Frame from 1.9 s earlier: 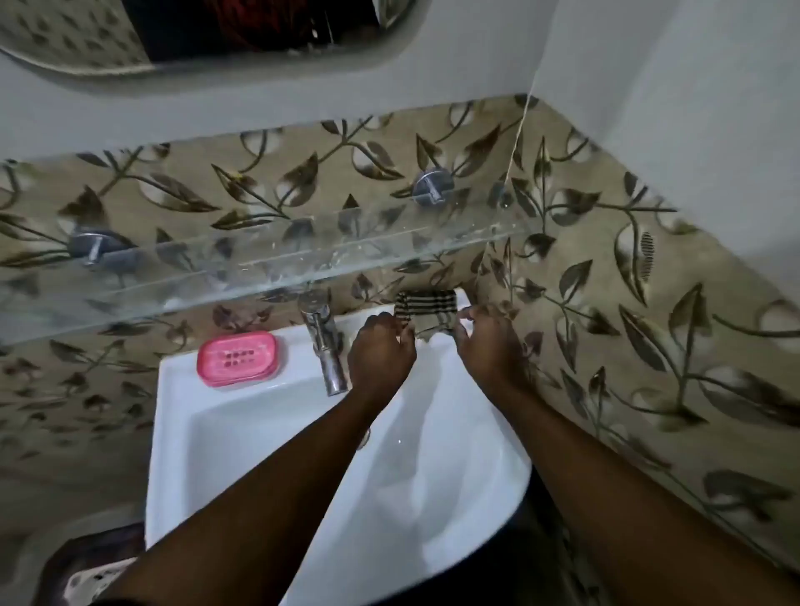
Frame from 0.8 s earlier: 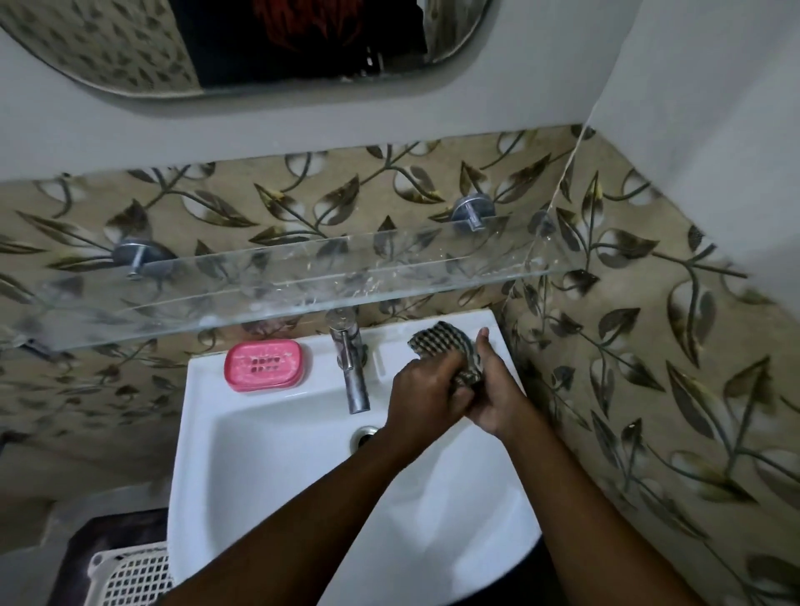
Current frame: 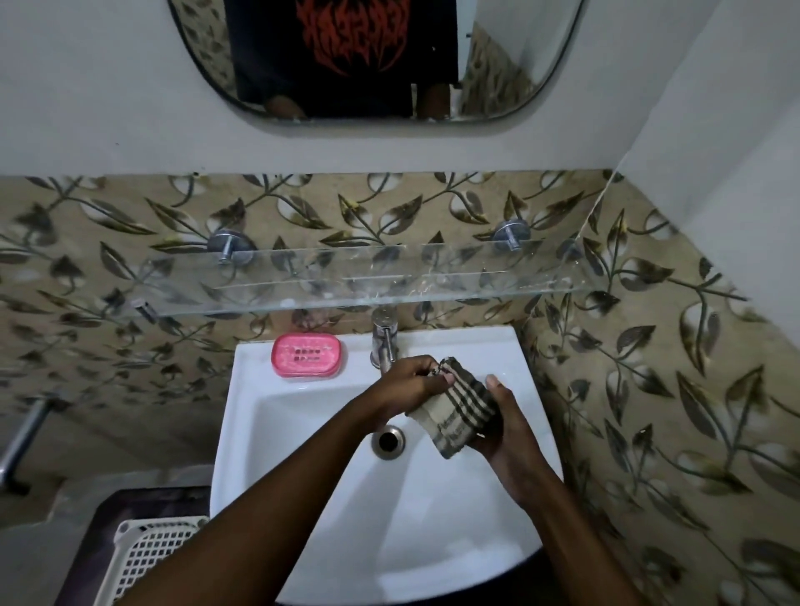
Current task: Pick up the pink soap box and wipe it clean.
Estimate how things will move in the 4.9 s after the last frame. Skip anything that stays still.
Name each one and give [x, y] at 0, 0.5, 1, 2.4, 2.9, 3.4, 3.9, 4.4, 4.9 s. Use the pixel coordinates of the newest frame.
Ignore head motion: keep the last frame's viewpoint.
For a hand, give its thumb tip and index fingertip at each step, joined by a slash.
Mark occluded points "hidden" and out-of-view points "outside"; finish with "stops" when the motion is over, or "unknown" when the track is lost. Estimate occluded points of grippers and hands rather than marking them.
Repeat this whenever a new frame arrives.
pink slotted soap box: [306, 354] [306, 354] [313, 354] [320, 394] [326, 409] [317, 414] [325, 406] [307, 382] [324, 394]
striped cloth: [452, 406] [399, 394] [322, 411] [337, 381] [314, 394] [310, 417] [324, 404] [370, 395] [335, 373]
left hand: [452, 376]/[440, 384] [307, 361]/[310, 375] [259, 352]/[277, 368] [266, 355]/[342, 352] [285, 359]/[353, 368] [276, 359]/[348, 382] [286, 346]/[357, 377] [251, 335]/[327, 353] [269, 344]/[346, 356]
right hand: [483, 380]/[453, 386] [393, 396]/[396, 390] [316, 390]/[337, 365] [332, 371]/[336, 364] [301, 396]/[316, 384] [294, 425]/[301, 419] [312, 406]/[304, 400] [355, 368]/[354, 360] [323, 374]/[334, 373]

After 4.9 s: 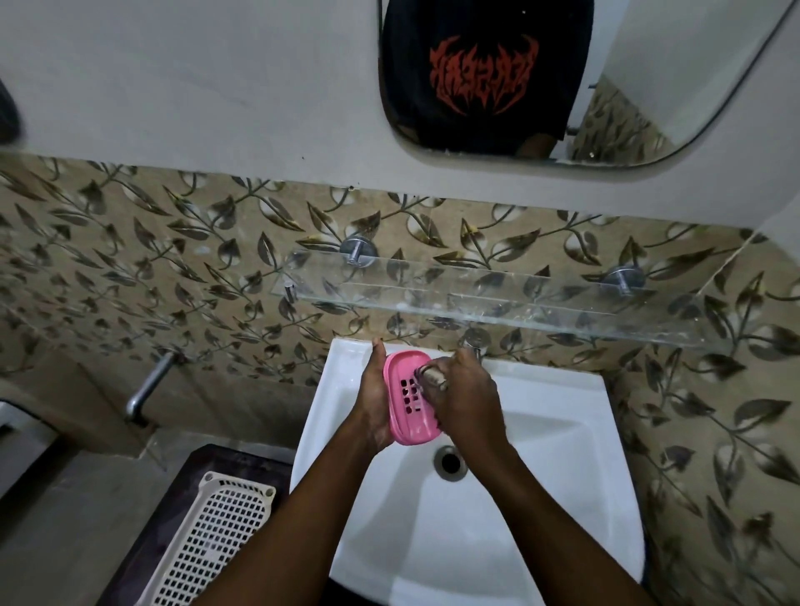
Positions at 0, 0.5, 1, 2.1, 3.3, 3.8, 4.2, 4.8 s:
striped cloth: [431, 377] [424, 406] [416, 423] [428, 382] [445, 374] [453, 393] [463, 374] [454, 373]
left hand: [375, 340]/[440, 366] [370, 337]/[430, 366] [378, 338]/[432, 369] [384, 342]/[447, 369] [401, 345]/[459, 370] [412, 352]/[443, 364] [418, 366]/[441, 364] [445, 389]/[441, 366]
right hand: [420, 376]/[431, 378] [408, 402]/[419, 394] [408, 427]/[411, 419] [416, 381]/[420, 367] [437, 369]/[442, 363] [436, 387]/[435, 363] [435, 365]/[441, 346] [427, 368]/[430, 353]

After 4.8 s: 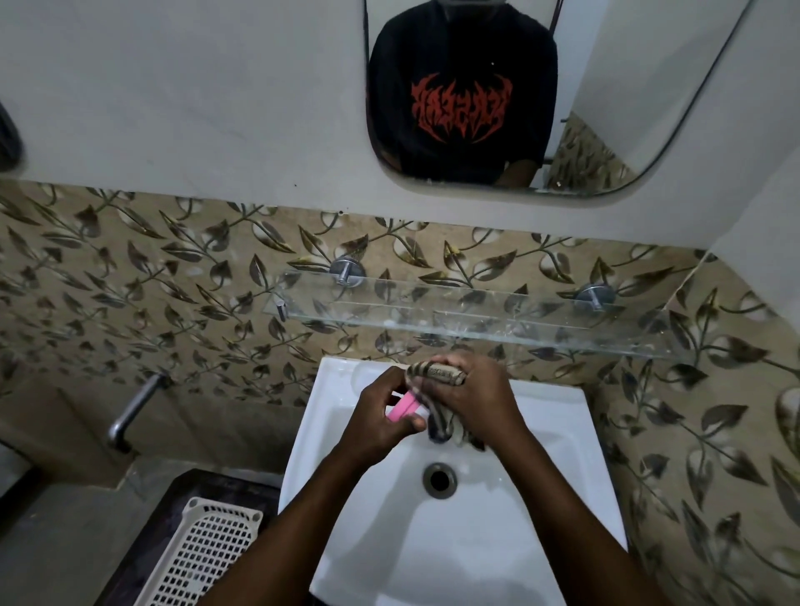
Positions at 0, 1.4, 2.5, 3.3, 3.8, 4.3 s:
pink slotted soap box: [405, 405] [413, 408] [430, 408] [402, 407] [408, 402] [405, 408]
striped cloth: [439, 385] [408, 424] [454, 382] [432, 407] [454, 400] [462, 430]
left hand: [431, 400]/[427, 380] [395, 416]/[411, 413] [425, 418]/[424, 377] [399, 414]/[419, 394] [409, 406]/[419, 384] [408, 405]/[413, 373]
right hand: [414, 381]/[416, 366] [399, 413]/[399, 393] [441, 393]/[430, 354] [417, 398]/[417, 381] [440, 383]/[446, 369] [429, 407]/[437, 381]

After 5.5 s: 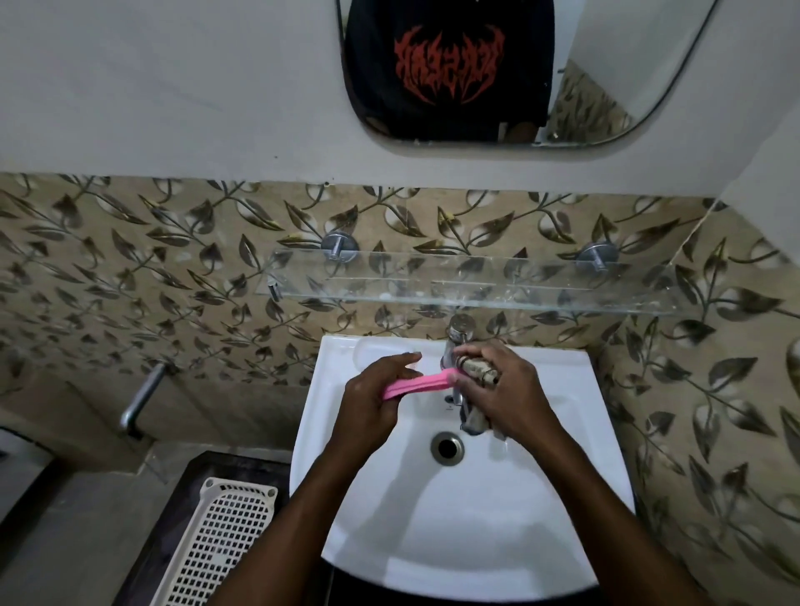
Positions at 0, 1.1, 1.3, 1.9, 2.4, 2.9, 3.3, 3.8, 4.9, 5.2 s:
pink slotted soap box: [421, 382] [397, 406] [396, 404] [394, 402] [399, 403] [391, 388] [403, 388] [397, 389] [414, 398] [414, 401]
striped cloth: [476, 385] [392, 400] [388, 393] [397, 422] [418, 387] [407, 444] [409, 418] [420, 419] [445, 381] [446, 387]
left hand: [391, 388]/[413, 356] [365, 358]/[426, 362] [368, 356]/[426, 365] [376, 348]/[426, 378] [391, 348]/[430, 379] [370, 342]/[423, 370] [402, 357]/[438, 371] [398, 357]/[421, 364] [385, 349]/[425, 356] [389, 355]/[428, 363]
right hand: [451, 379]/[455, 353] [389, 390]/[382, 379] [381, 391]/[374, 375] [387, 434]/[375, 421] [408, 386]/[406, 374] [395, 440]/[386, 431] [397, 422]/[391, 410] [421, 424]/[411, 414] [435, 375]/[441, 361] [438, 374]/[443, 366]

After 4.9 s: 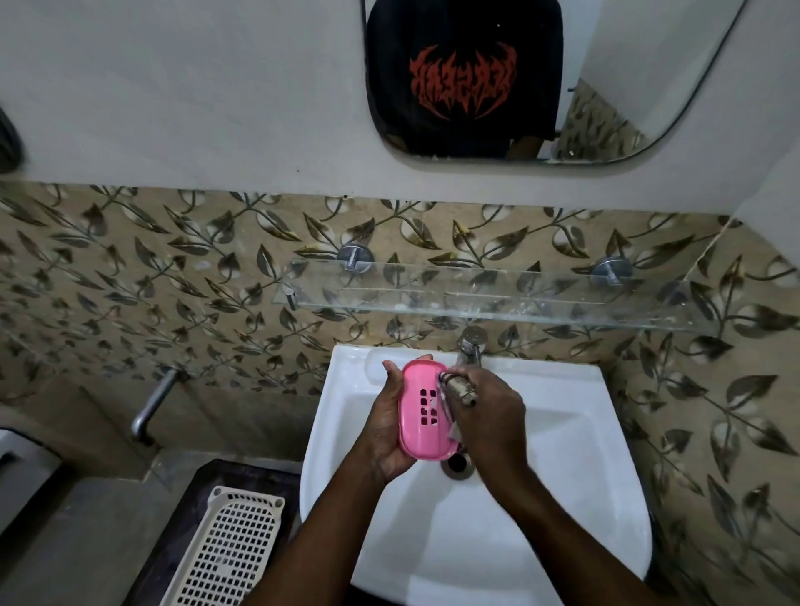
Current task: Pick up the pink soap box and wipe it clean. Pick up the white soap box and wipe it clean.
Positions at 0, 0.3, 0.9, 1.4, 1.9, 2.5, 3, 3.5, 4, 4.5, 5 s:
pink slotted soap box: [428, 409] [427, 413] [424, 422] [417, 408] [430, 409] [432, 416] [452, 422] [540, 414] [544, 396] [545, 387] [543, 387]
striped cloth: [459, 392] [460, 398] [436, 398] [429, 459] [468, 455] [508, 447] [499, 468] [587, 503] [589, 445] [584, 436] [444, 409]
left hand: [399, 359]/[438, 367] [403, 365]/[441, 374] [409, 375]/[446, 385] [397, 368]/[435, 379] [395, 364]/[424, 374] [411, 360]/[436, 357] [436, 358]/[455, 364] [539, 381]/[527, 368] [553, 414]/[523, 378] [555, 395]/[530, 365] [382, 356]/[379, 369]
right hand: [449, 387]/[455, 373] [452, 385]/[457, 378] [424, 388]/[427, 373] [413, 442]/[420, 430] [439, 433]/[459, 416] [489, 421]/[500, 407] [486, 461]/[470, 443] [578, 458]/[583, 424] [574, 407]/[572, 401] [577, 398]/[584, 385] [435, 382]/[448, 366]

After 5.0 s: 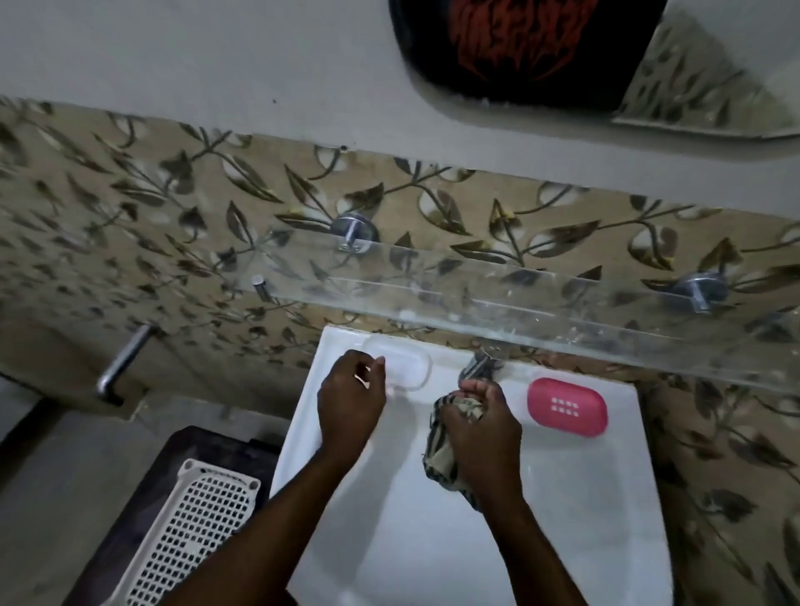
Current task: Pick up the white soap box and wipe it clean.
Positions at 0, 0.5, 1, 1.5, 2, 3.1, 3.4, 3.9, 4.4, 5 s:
white soap box: [398, 362] [398, 362] [395, 406] [413, 404] [416, 417] [395, 447] [395, 442] [404, 435] [410, 430] [412, 414]
striped cloth: [449, 444] [404, 433] [436, 506] [473, 522] [471, 535] [399, 478] [397, 474] [429, 468] [428, 509] [424, 482]
left hand: [379, 359]/[374, 374] [358, 360]/[357, 353] [351, 387]/[353, 379] [368, 394]/[378, 379] [369, 395]/[372, 382] [363, 387]/[427, 417] [377, 385]/[433, 416] [380, 371]/[417, 398] [391, 374]/[417, 388] [394, 379]/[442, 395]
right hand: [442, 407]/[460, 388] [399, 396]/[416, 381] [421, 461]/[416, 418] [449, 480]/[449, 428] [449, 485]/[449, 429] [400, 477]/[381, 451] [401, 478]/[380, 452] [445, 476]/[418, 455] [420, 491]/[397, 495] [418, 441]/[419, 432]

